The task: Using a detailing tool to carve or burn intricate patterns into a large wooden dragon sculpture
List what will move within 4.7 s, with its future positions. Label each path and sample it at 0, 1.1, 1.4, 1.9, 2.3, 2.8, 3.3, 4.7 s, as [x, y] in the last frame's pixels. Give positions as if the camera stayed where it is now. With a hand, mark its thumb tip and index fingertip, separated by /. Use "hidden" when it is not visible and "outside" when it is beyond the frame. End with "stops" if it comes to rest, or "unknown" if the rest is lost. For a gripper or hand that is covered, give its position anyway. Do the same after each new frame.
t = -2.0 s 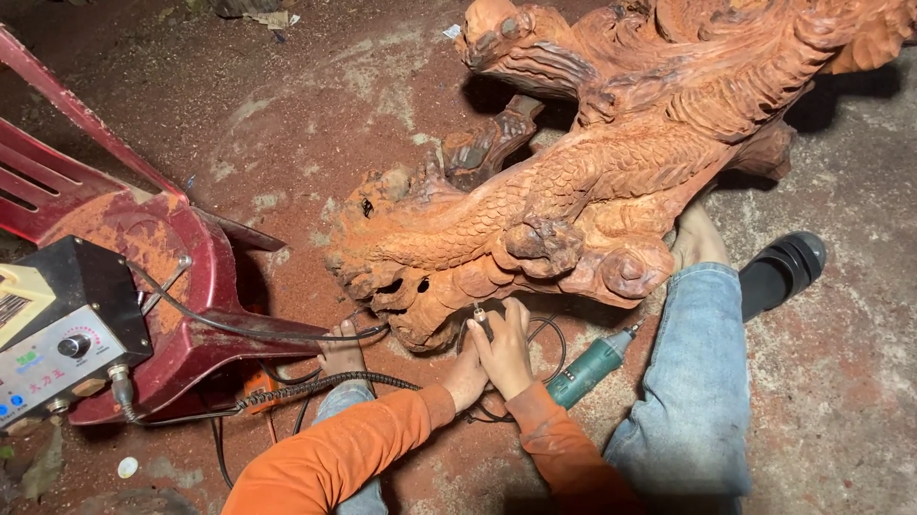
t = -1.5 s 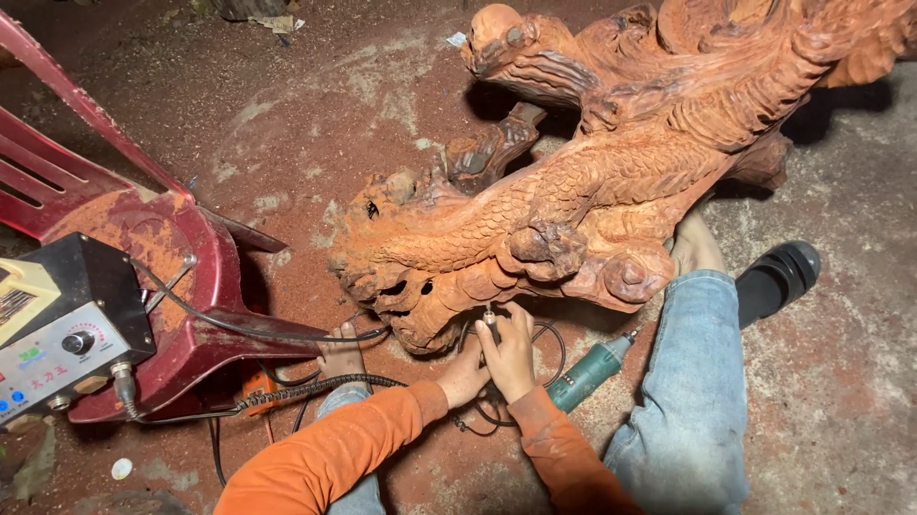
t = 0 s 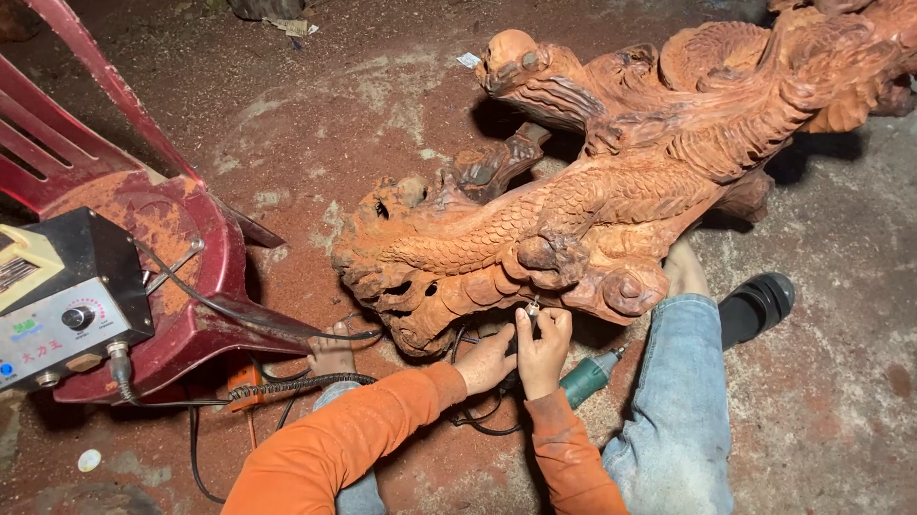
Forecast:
black rotary carving handpiece: [517, 340] [502, 333] [493, 318] stops
left hand: [520, 358]/[514, 340] [506, 348]/[504, 344] [497, 326]/[495, 325] [504, 327]/[499, 321] [495, 328]/[494, 330] [494, 324]/[490, 321] [500, 319]/[494, 318] [497, 323]/[492, 326]
right hand: [520, 311]/[526, 329] [510, 309]/[507, 324] [498, 291]/[497, 308] [504, 286]/[498, 307] [497, 288]/[492, 307] [501, 285]/[493, 301] [502, 281]/[496, 301] [497, 281]/[487, 302]

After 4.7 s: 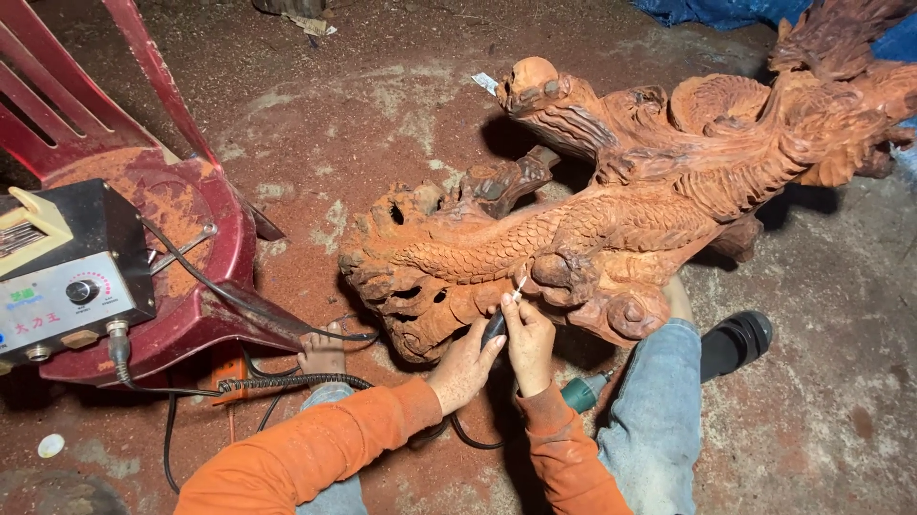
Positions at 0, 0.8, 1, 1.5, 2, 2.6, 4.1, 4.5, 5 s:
black rotary carving handpiece: [494, 328] [503, 335] [497, 336] [501, 341] [529, 346] [528, 337] [498, 355] [506, 364] [527, 366]
left hand: [502, 334]/[495, 337] [509, 346]/[507, 350] [503, 345]/[504, 349] [508, 353]/[506, 352] [533, 366]/[532, 343] [539, 357]/[537, 331] [501, 371]/[498, 374] [509, 367]/[509, 370] [531, 359]/[523, 355]
right hand: [505, 293]/[493, 313] [508, 306]/[501, 310] [501, 307]/[497, 313] [510, 316]/[506, 312] [552, 319]/[536, 317] [548, 310]/[534, 310] [502, 331]/[501, 330] [507, 319]/[503, 335] [519, 310]/[510, 325]

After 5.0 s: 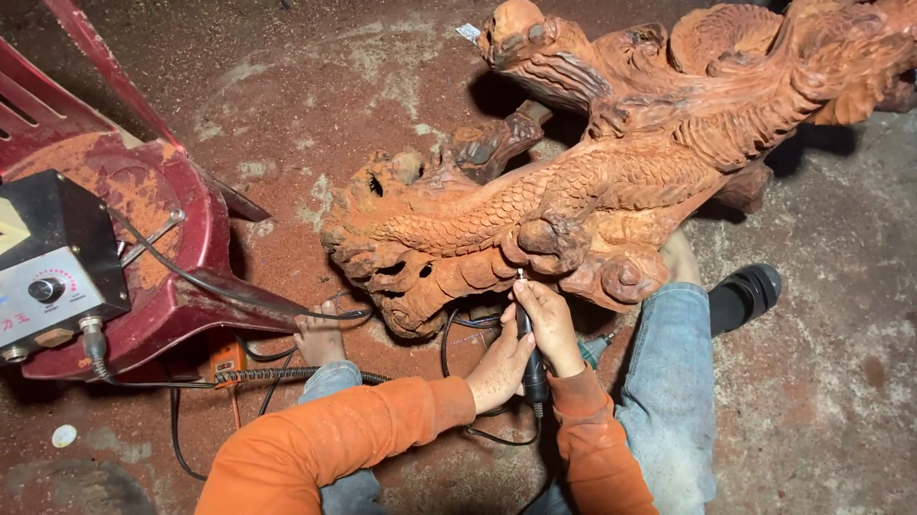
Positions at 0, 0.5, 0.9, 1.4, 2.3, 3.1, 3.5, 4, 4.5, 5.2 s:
black rotary carving handpiece: [527, 340] [530, 339] [533, 340] [537, 339] [546, 343] [499, 306] [484, 294] [481, 285] [492, 288] [475, 286]
left hand: [530, 334]/[524, 329] [538, 336]/[533, 332] [539, 333]/[536, 334] [549, 339]/[544, 338] [559, 340]/[551, 336] [500, 316]/[493, 321] [484, 300]/[477, 307] [482, 294]/[472, 290] [491, 299]/[485, 290] [477, 294]/[455, 295]
right hand: [516, 283]/[508, 299] [517, 282]/[508, 299] [521, 282]/[511, 301] [526, 281]/[515, 301] [537, 283]/[526, 301] [531, 280]/[518, 285] [520, 272]/[504, 278] [521, 270]/[503, 269] [537, 276]/[519, 270] [511, 272]/[491, 267]

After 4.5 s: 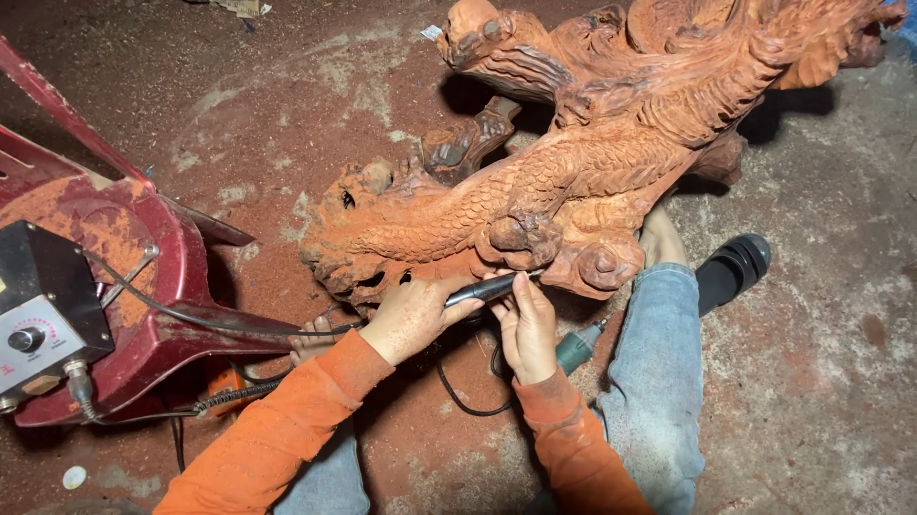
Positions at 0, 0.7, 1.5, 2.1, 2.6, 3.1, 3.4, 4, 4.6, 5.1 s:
black rotary carving handpiece: [476, 292] [459, 291] [479, 348] [499, 323] [528, 331] [542, 328] [536, 324] [532, 330] stops
left hand: [473, 303]/[468, 294] [459, 300]/[439, 303] [487, 356]/[476, 342] [507, 342]/[496, 329] [533, 353]/[524, 333] [544, 345]/[539, 319] [538, 343]/[534, 319] [532, 348]/[534, 325] [541, 347]/[543, 329] [545, 341]/[546, 324]
right hand: [520, 275]/[503, 270] [495, 273]/[475, 270] [494, 310]/[492, 306] [504, 298]/[509, 294] [538, 309]/[544, 309] [557, 304]/[563, 306] [546, 303]/[555, 304] [537, 306]/[546, 302] [545, 303]/[550, 301] [535, 302]/[542, 300]

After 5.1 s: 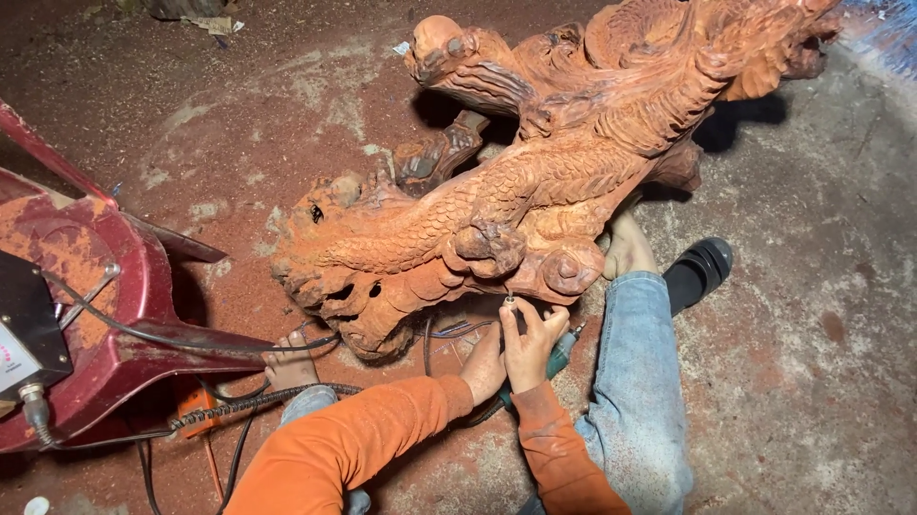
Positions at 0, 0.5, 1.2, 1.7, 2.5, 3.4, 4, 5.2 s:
black rotary carving handpiece: [503, 338] [505, 336] [506, 340] [409, 386] [431, 359] [425, 359] [423, 358] [412, 346]
left hand: [514, 346]/[515, 329] [506, 353]/[505, 335] [507, 366]/[495, 347] [413, 402]/[420, 381] [438, 367]/[436, 354] [433, 364]/[429, 356] [428, 361]/[424, 353] [420, 345]/[428, 324]
right hand: [503, 308]/[511, 306] [510, 310]/[512, 306] [513, 311]/[513, 311] [414, 354]/[408, 365] [415, 319]/[424, 322] [408, 314]/[420, 325] [410, 309]/[417, 322] [424, 299]/[420, 318]

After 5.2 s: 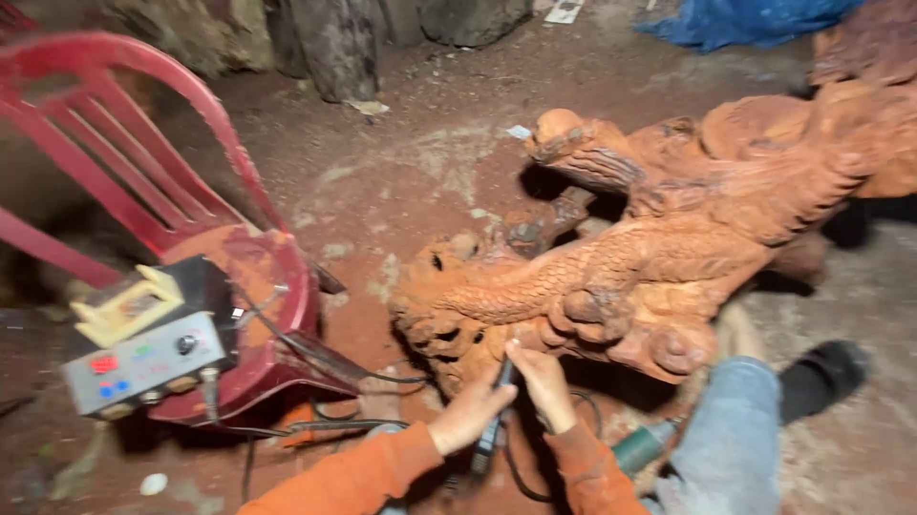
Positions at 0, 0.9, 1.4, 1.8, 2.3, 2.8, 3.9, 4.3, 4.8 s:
black rotary carving handpiece: [499, 393] [486, 376] [500, 367] [507, 375] [508, 375] [503, 410] [501, 415] stops
left hand: [509, 392]/[516, 373] [487, 388]/[495, 372] [501, 377]/[500, 377] [505, 388]/[507, 382] [506, 388]/[507, 385] [507, 426]/[504, 413] [508, 432]/[509, 417] stops
right hand: [512, 349]/[506, 368] [502, 349]/[500, 371] [518, 344]/[513, 364] [523, 352]/[508, 361] [521, 353]/[512, 371] [501, 377]/[506, 380] [489, 378]/[498, 379] stops

